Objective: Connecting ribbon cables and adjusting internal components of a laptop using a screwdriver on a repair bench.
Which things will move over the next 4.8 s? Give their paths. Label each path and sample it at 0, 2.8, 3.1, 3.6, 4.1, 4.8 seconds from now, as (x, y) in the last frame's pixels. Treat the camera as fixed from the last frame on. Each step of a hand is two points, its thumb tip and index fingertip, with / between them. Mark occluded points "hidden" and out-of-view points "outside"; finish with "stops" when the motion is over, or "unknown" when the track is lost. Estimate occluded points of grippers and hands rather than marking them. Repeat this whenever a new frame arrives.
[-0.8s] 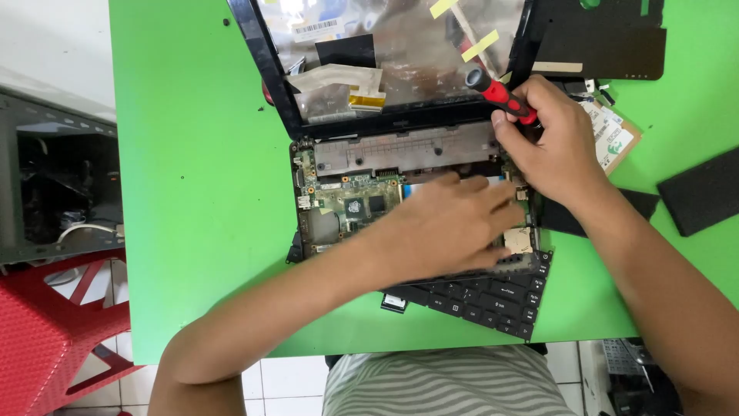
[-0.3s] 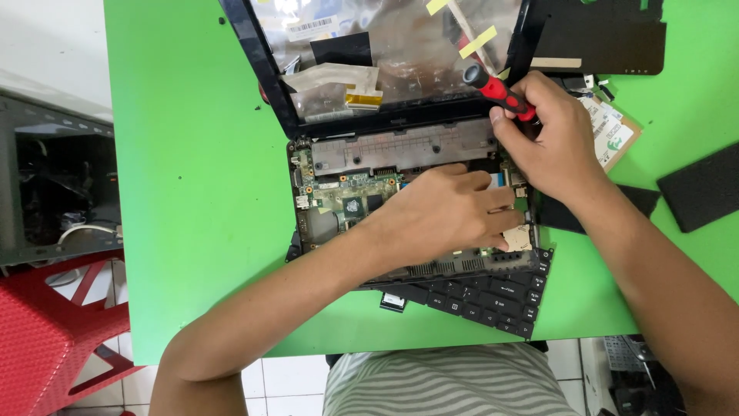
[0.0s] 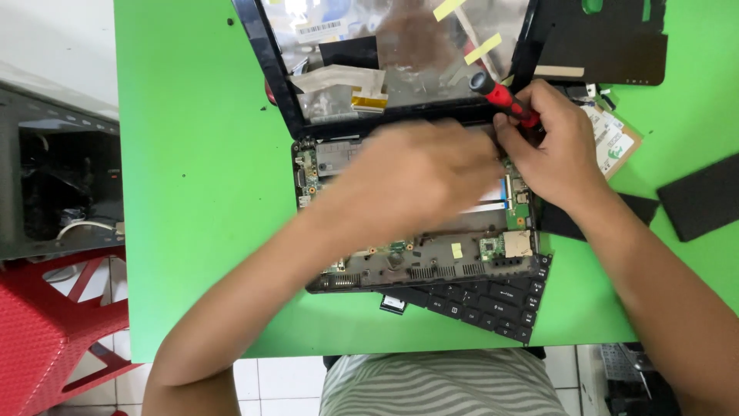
red and black screwdriver: (506, 101) (529, 138) (520, 135) (605, 117) (490, 170) (470, 202)
right hand: (500, 117)/(519, 123) (520, 117)/(534, 128) (512, 123)/(525, 132) (573, 117)/(580, 107) (452, 182)/(458, 176) (434, 213)/(441, 202)

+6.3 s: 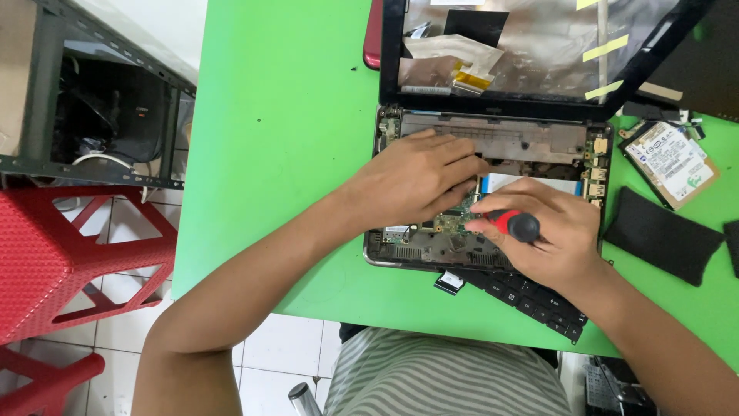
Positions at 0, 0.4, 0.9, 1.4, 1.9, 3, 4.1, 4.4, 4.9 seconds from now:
red and black screwdriver: (506, 221) (524, 206) (543, 197) (544, 205) (583, 186) (548, 179) (552, 175) (555, 166) (565, 146)
silver screwdriver bit: hidden hidden hidden hidden (486, 198) (494, 208) (495, 206) (491, 191) (472, 145)
left hand: (472, 184)/(486, 168) (472, 185)/(485, 171) (471, 185)/(482, 170) (471, 183)/(482, 169) (472, 182)/(485, 167) (493, 203)/(496, 192) (494, 206)/(490, 190) (488, 192)/(484, 182) (462, 145)/(462, 147)
right hand: (467, 221)/(481, 206) (483, 212)/(491, 205) (506, 211)/(491, 189) (509, 215)/(494, 186) (569, 190)/(555, 171) (575, 163)/(565, 159) (595, 146)/(579, 140) (602, 148)/(595, 132) (621, 144)/(612, 129)

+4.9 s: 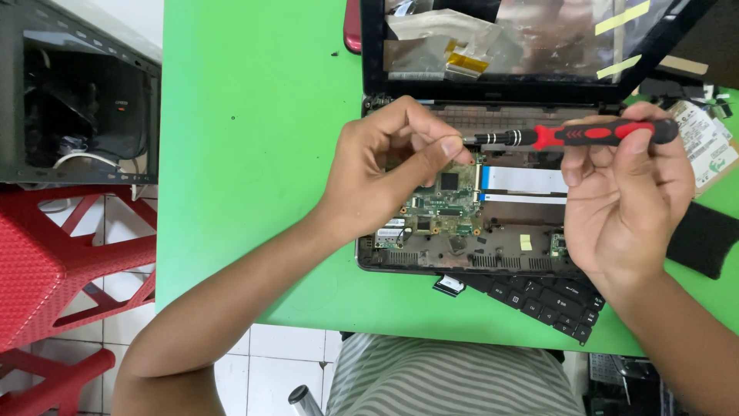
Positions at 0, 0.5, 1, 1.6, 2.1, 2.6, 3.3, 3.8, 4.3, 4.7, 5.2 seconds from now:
red and black screwdriver: (573, 135) (609, 127) (587, 134) (575, 132) (620, 130) (599, 141) (595, 149) (540, 142) (534, 122) (536, 135) (531, 134)
silver screwdriver bit: (468, 141) (471, 135) (473, 141) (465, 133) (495, 156) (488, 152) (486, 155) (482, 154) hidden hidden hidden
left hand: (455, 146)/(455, 148) (452, 138)/(457, 135) (454, 147)/(457, 139) (455, 148)/(458, 135) (465, 158)/(460, 152) (464, 171)/(468, 144) (462, 171)/(467, 144) (457, 168)/(466, 142) (495, 159)/(520, 144) (495, 166)/(514, 147) (494, 163)/(508, 143)
right hand: (637, 133)/(627, 115) (683, 119)/(659, 109) (654, 133)/(640, 115) (637, 140)/(627, 116) (691, 115)/(669, 106) (641, 135)/(644, 116) (631, 147)/(647, 129) (520, 155)/(535, 122) (502, 136)/(553, 115) (494, 134)/(558, 132) (499, 144)/(536, 124)

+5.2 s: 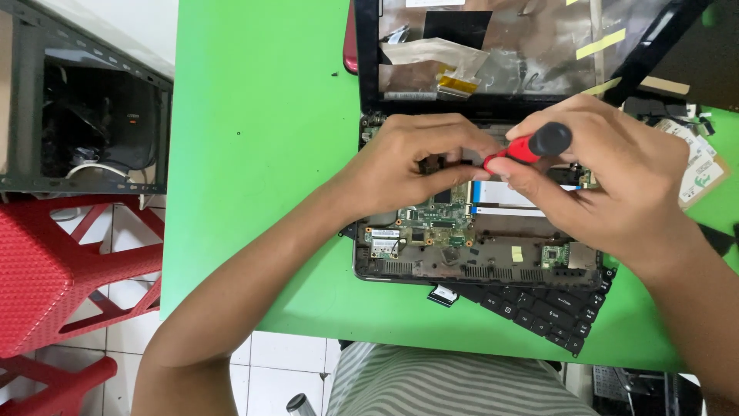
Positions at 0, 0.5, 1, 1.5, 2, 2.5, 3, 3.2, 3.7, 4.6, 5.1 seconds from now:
red and black screwdriver: (521, 150) (527, 154) (526, 151) (526, 150) (523, 152) (529, 150) (527, 146) (529, 156) (533, 158) (538, 155) (539, 147)
left hand: (487, 178)/(500, 158) (492, 184)/(508, 159) (492, 183)/(508, 159) (493, 183)/(506, 158) (491, 180)/(499, 156) (493, 180)/(505, 160) (497, 179)/(496, 155) (498, 182)/(506, 152) (503, 183)/(505, 165) (507, 183)/(522, 155) (511, 181)/(504, 163)
right hand: (491, 159)/(526, 141) (501, 157)/(534, 148) (501, 155)/(530, 145) (502, 155)/(530, 144) (500, 161)/(518, 141) (515, 165)/(520, 153) (516, 147)/(541, 120) (524, 159)/(530, 130) (537, 168)/(522, 141) (526, 160)/(525, 122) (530, 151)/(544, 110)

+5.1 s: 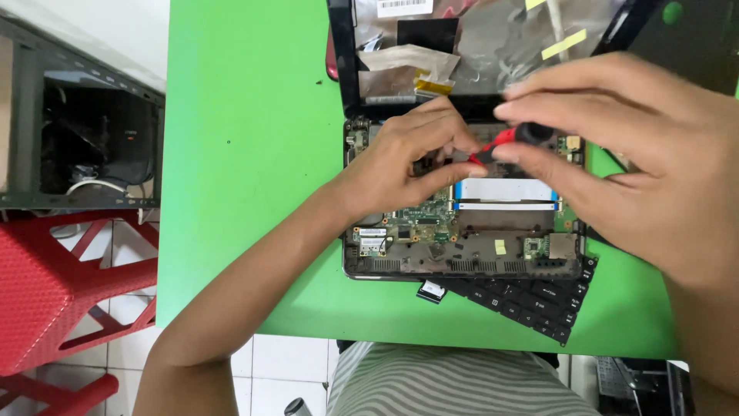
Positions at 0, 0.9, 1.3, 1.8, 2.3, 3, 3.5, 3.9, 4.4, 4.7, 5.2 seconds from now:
red and black screwdriver: (503, 141) (498, 153) (488, 156) (491, 151) (492, 162) (501, 136) (509, 130) (530, 124) (560, 103) (566, 96) (550, 97)
silver screwdriver bit: hidden hidden hidden hidden hidden hidden hidden (467, 167) (465, 159) (456, 150) (457, 147)
tiny black screw: hidden hidden hidden hidden hidden hidden hidden hidden (461, 162) (451, 154) (303, 157)
left hand: (482, 174)/(475, 158) (476, 168)/(494, 150) (476, 171)/(476, 159) (485, 184)/(473, 157) (484, 189)/(463, 167) (480, 177)/(483, 145) (482, 173)/(484, 144) (453, 131)/(467, 127) (464, 184)/(462, 163) (454, 164)/(460, 151) (287, 155)/(299, 156)
right hand: (493, 144)/(503, 105) (519, 136)/(488, 143) (503, 153)/(492, 141) (512, 137)/(474, 165) (484, 181)/(476, 143) (514, 133)/(506, 102) (507, 124)/(515, 98) (534, 113)/(554, 66) (594, 79)/(617, 28) (608, 64)/(635, 17) (581, 69)/(603, 25)

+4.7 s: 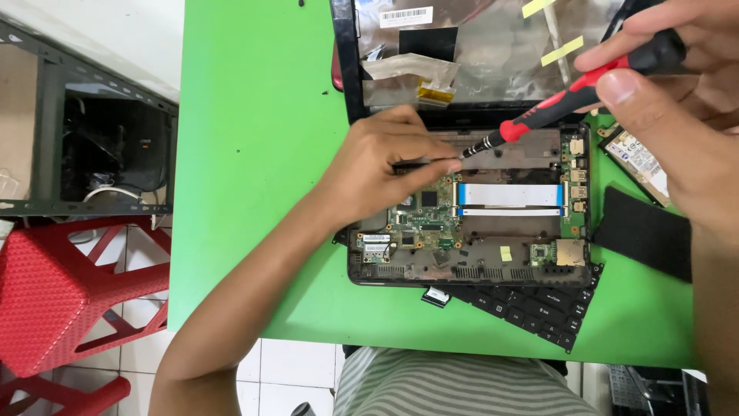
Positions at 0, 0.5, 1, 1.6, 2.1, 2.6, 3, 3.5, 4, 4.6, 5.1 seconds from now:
red and black screwdriver: (566, 103) (550, 104) (548, 107) (536, 133) (494, 203) (500, 199) (497, 197) (495, 200) (488, 212) (467, 235) (481, 227)
silver screwdriver bit: (458, 157) (459, 154) (457, 157) (469, 179) hidden hidden hidden hidden hidden hidden hidden
tiny black screw: (453, 161) (309, 164) (291, 163) (302, 166) stops
left hand: (457, 171)/(462, 159) (293, 163)/(305, 164) (281, 171)/(288, 164) (323, 73)/(289, 112) (445, 222)/(462, 204) (441, 221)/(463, 207) (441, 221)/(463, 210) (445, 222)/(461, 209) (450, 222)/(473, 207) (471, 239)/(469, 230) (486, 235)/(480, 212)
right hand: (607, 71)/(633, 25) (580, 76)/(601, 34) (573, 80)/(589, 46) (552, 131)/(561, 71) (499, 213)/(490, 188) (509, 202)/(507, 177) (507, 197)/(506, 173) (503, 204)/(498, 181) (485, 224)/(487, 203) (484, 258)/(462, 244) (498, 230)/(473, 222)

